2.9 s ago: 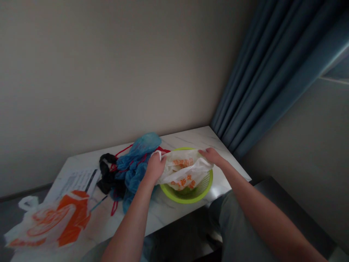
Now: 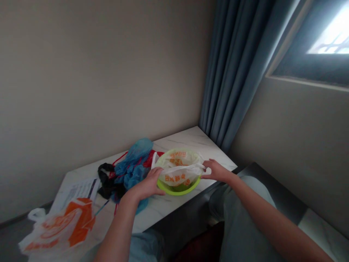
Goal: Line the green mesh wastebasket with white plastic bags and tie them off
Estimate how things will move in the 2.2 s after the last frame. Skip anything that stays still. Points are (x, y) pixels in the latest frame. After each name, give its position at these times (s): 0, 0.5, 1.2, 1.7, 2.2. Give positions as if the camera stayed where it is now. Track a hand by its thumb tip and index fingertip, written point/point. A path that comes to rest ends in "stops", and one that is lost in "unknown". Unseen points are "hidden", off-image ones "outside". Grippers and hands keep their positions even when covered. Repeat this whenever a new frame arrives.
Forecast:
small white plastic bag with orange lettering: (178, 170) (179, 162) stops
left hand: (164, 192)/(166, 172) (165, 180)/(164, 172) (163, 181)/(164, 181) (165, 184)/(166, 185) (160, 182)/(162, 182)
right hand: (201, 178)/(204, 172) (198, 174)/(203, 171) (199, 172)/(203, 176) (198, 179)/(200, 181) (202, 174)/(204, 176)

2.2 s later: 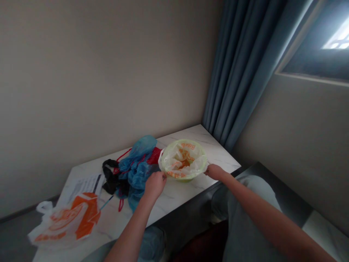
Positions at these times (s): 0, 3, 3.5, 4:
left hand: (164, 180)/(165, 180) (159, 169)/(162, 166) stops

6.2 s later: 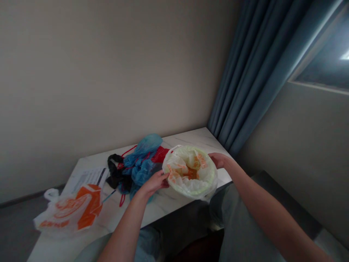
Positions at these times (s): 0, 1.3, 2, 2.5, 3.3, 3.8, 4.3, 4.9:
left hand: (173, 174)/(173, 173) (172, 166)/(168, 180) (173, 159)/(173, 162) (169, 157)/(169, 156) (174, 174)/(174, 177) (181, 178)/(180, 188) (168, 161)/(169, 169) (170, 158)/(169, 158)

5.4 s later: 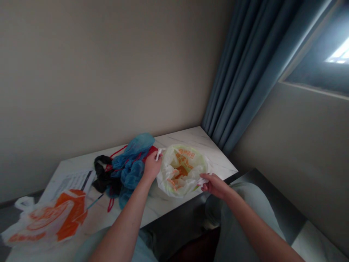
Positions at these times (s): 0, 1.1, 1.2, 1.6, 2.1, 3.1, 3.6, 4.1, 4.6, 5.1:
left hand: (161, 158)/(162, 157) (165, 157)/(164, 160) (165, 158)/(164, 161) (161, 157)/(160, 157) (154, 153)/(158, 151) (162, 159)/(164, 151) (166, 165)/(164, 160) (163, 167)/(165, 159) (158, 157)/(160, 156) (163, 156)/(165, 156)
right hand: (199, 175)/(199, 178) (202, 163)/(207, 154) (202, 163)/(206, 155) (200, 166)/(201, 156) (197, 172)/(196, 171) (210, 153)/(209, 154) (199, 144)/(197, 149) (195, 146)/(195, 151) (195, 142)/(194, 147) (189, 148)/(190, 154)

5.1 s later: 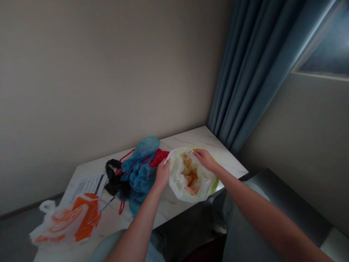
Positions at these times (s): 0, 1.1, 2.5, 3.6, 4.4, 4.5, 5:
small white plastic bag with orange lettering: (190, 174) (194, 165) (193, 180) (194, 185) (196, 184) (196, 184) (194, 180)
left hand: (169, 160)/(171, 159) (156, 159)/(151, 164) (181, 164)/(185, 164) (189, 166)/(188, 163) (193, 172)/(193, 169) (192, 171)/(194, 166) (188, 166)/(190, 163)
right hand: (194, 151)/(196, 157) (236, 148)/(237, 154) (197, 159)/(197, 168) (189, 168)/(185, 170) (191, 162)/(191, 168) (192, 162)/(191, 163) (197, 170)/(195, 177)

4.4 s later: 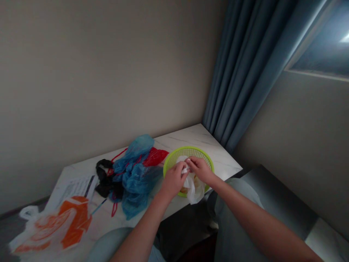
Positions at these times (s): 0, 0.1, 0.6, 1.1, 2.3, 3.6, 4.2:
small white plastic bag with orange lettering: (191, 183) (191, 183) (189, 179) (189, 177) (189, 168) (185, 166) (186, 169)
left hand: (188, 171)/(188, 168) (187, 169)/(189, 165) (183, 165)/(185, 162) (185, 166)/(187, 167) (173, 158)/(176, 157) (170, 156)/(165, 154) (178, 160)/(182, 156)
right hand: (186, 161)/(186, 167) (187, 161)/(186, 162) (192, 168)/(190, 175) (191, 163)/(186, 163) (200, 153)/(202, 162) (199, 161)/(196, 159) (192, 166)/(189, 166)

